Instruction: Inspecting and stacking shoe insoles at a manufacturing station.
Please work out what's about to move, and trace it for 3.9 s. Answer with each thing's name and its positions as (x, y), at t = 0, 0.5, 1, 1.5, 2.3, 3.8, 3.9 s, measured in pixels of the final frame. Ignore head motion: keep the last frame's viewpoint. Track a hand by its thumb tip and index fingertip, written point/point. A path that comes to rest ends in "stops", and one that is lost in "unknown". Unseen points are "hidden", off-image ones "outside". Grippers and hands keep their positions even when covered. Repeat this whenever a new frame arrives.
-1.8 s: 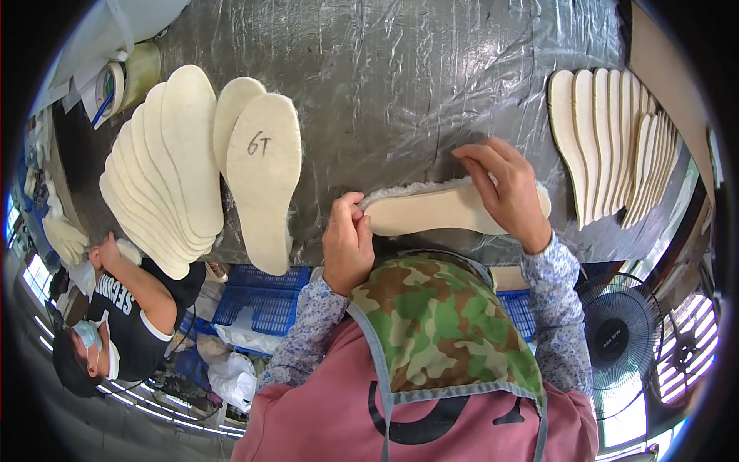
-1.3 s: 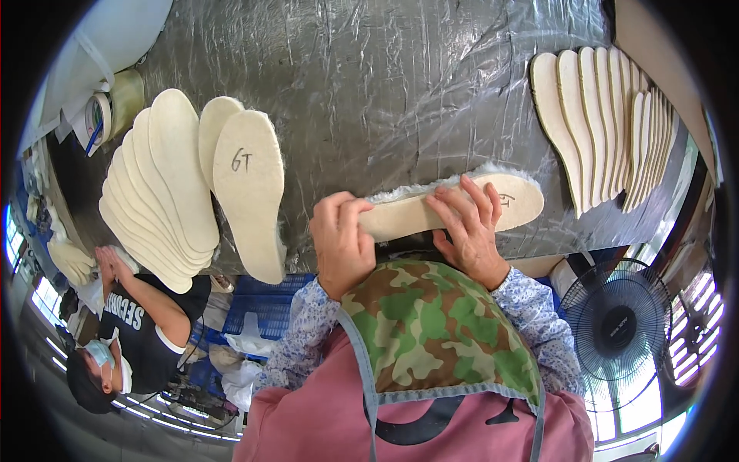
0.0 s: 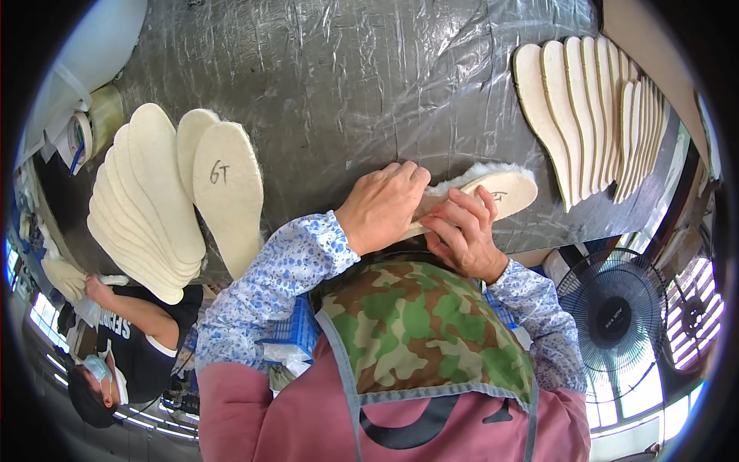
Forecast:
cream fleece-lined insole marked 6T: (445, 202) (453, 197) (450, 193) (451, 195) (434, 197) (479, 249) (476, 246)
left hand: (412, 194)/(414, 188) (433, 195)/(435, 185) (425, 187)/(425, 177) (419, 181)/(424, 174) (386, 238)/(411, 221) (428, 205)/(425, 115) (419, 202)/(413, 115)
right hand: (433, 232)/(423, 218) (434, 228)/(426, 217) (433, 230)/(426, 204) (434, 228)/(425, 197) (432, 218)/(426, 189) (495, 262)/(403, 265) (492, 265)/(397, 263)

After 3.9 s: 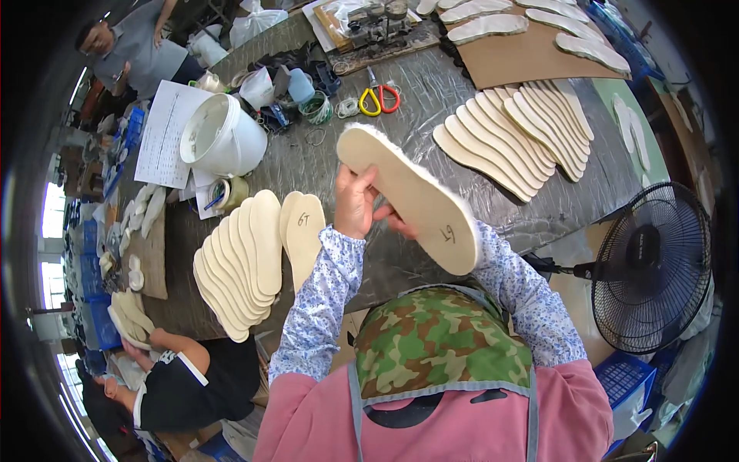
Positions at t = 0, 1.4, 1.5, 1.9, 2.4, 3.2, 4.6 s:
cream fleece-lined insole marked 6T: (412, 194) (395, 198) (391, 199) (386, 224) (413, 223) (404, 228) (419, 219)
left hand: (368, 170)/(363, 152) (386, 220)/(383, 171) (381, 223)/(377, 174) (330, 213)/(328, 183) (344, 245)/(328, 230) (346, 264)/(324, 244) (376, 221)/(367, 206)
right hand: (412, 187)/(376, 210) (388, 200)/(376, 191) (386, 198)/(374, 190) (429, 227)/(419, 217) (472, 227)/(466, 207) (468, 213)/(467, 201) (474, 226)/(455, 203)

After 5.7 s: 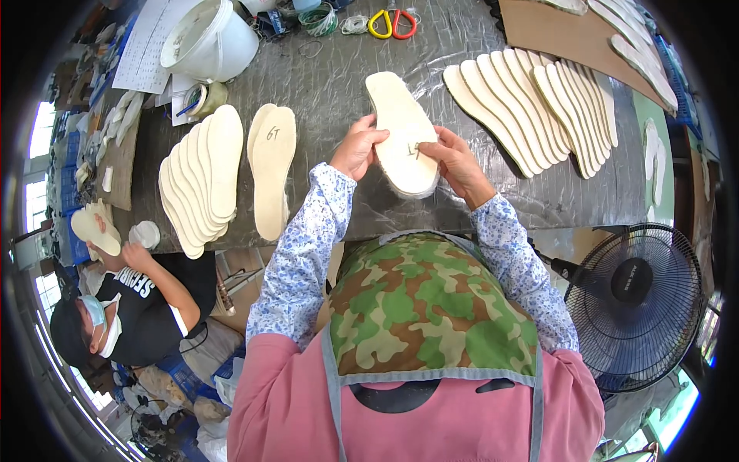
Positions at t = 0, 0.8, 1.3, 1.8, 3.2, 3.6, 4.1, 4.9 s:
cream fleece-lined insole marked 6T: (403, 135) (402, 167) (370, 175) (355, 188) (357, 197) (359, 197) (363, 197) (392, 206)
left hand: (387, 129)/(386, 114) (379, 172)/(385, 151) (413, 178)/(399, 176) (391, 182)/(386, 181) (390, 192)/(389, 186) (398, 193)/(396, 190) (404, 197)/(400, 187) (284, 238)/(282, 230)
right hand: (421, 146)/(419, 132) (443, 155)/(442, 142) (421, 182)/(415, 170) (403, 193)/(404, 173) (415, 187)/(423, 180) (411, 199)/(424, 201) (414, 189)/(403, 201) (468, 178)/(466, 189)

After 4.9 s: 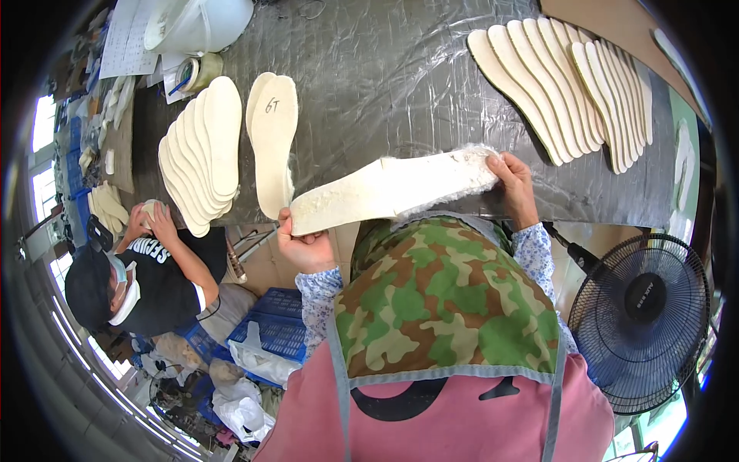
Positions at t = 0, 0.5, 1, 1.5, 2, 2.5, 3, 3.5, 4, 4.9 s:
cream fleece-lined insole marked 6T: (404, 185) (430, 164) (425, 162) (419, 173) (415, 168) (401, 169) (396, 168) (420, 176) (419, 171) (421, 168)
left hand: (288, 219)/(285, 211) (341, 187)/(339, 163) (421, 188)/(429, 154) (390, 175)/(387, 143) (405, 170)/(414, 153) (377, 158)/(368, 158) (367, 163)/(364, 136) (384, 173)/(384, 147) (386, 175)/(388, 153) (396, 169)/(394, 150)
right hand: (490, 157)/(486, 168) (557, 150)/(540, 147) (434, 193)/(453, 154) (456, 186)/(462, 169) (457, 193)/(450, 146) (427, 174)/(436, 139) (431, 181)/(435, 149) (460, 186)/(461, 170) (465, 168)/(471, 156) (475, 164)/(481, 164)

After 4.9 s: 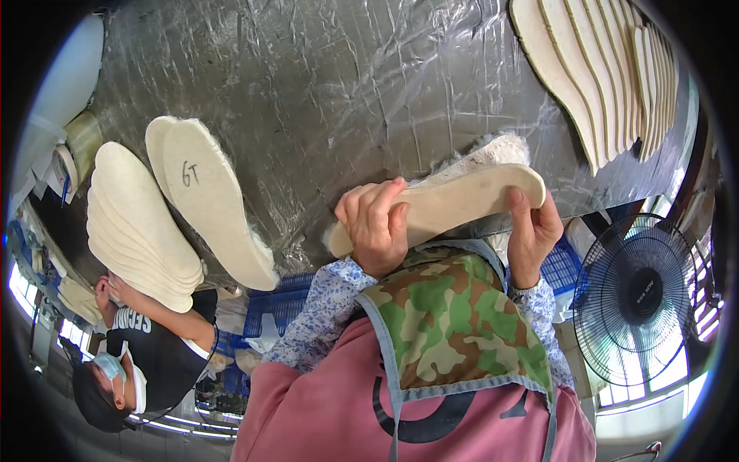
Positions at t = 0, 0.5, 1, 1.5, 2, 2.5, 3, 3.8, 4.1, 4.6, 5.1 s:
cream fleece-lined insole marked 6T: (439, 201) (436, 201) (434, 201) (436, 194) (439, 190) (440, 191) (443, 185) (445, 180) (446, 181) (462, 175) (456, 179)
left hand: (402, 202)/(398, 181) (379, 241)/(398, 229) (397, 234)/(405, 227) (413, 236)/(436, 215) (416, 229)/(435, 208) (452, 207)/(467, 197) (449, 208)/(476, 188) (443, 208)/(466, 182) (449, 203)/(468, 170) (480, 166)/(488, 156) (456, 189)/(463, 159)
right hand: (511, 194)/(514, 184) (514, 191)/(519, 180) (513, 186)/(517, 177) (506, 173)/(512, 166) (505, 173)/(509, 166) (509, 171)/(512, 166) (508, 167)/(511, 158) (511, 152)/(516, 147) (508, 166)/(519, 152) (520, 158)/(518, 144) (550, 150)/(546, 147)

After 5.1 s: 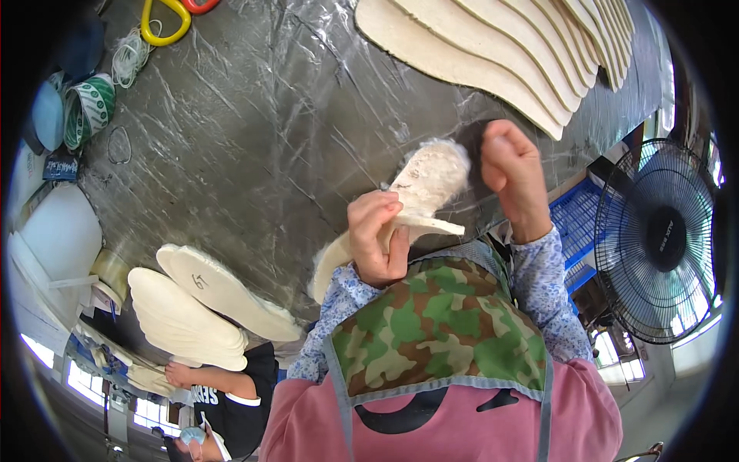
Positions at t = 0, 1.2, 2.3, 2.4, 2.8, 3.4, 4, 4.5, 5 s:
cream fleece-lined insole marked 6T: (390, 219) (383, 215) (388, 210) (388, 212) (381, 212) (365, 230) (345, 304) (327, 226) (342, 190)
left hand: (399, 224)/(386, 202) (396, 205)/(410, 183) (425, 210)/(435, 179) (424, 210)/(435, 179) (408, 247)/(404, 205) (357, 261)/(314, 253) (276, 331)/(253, 315) (204, 351)/(194, 260) (417, 315)/(392, 282)
right hand: (486, 141)/(484, 136) (448, 160)/(447, 147) (461, 142)/(476, 139) (472, 138)/(485, 133) (440, 142)/(449, 134) (395, 219)/(367, 167) (394, 288)/(381, 273) (297, 214)/(272, 206) (306, 54)/(274, 88)

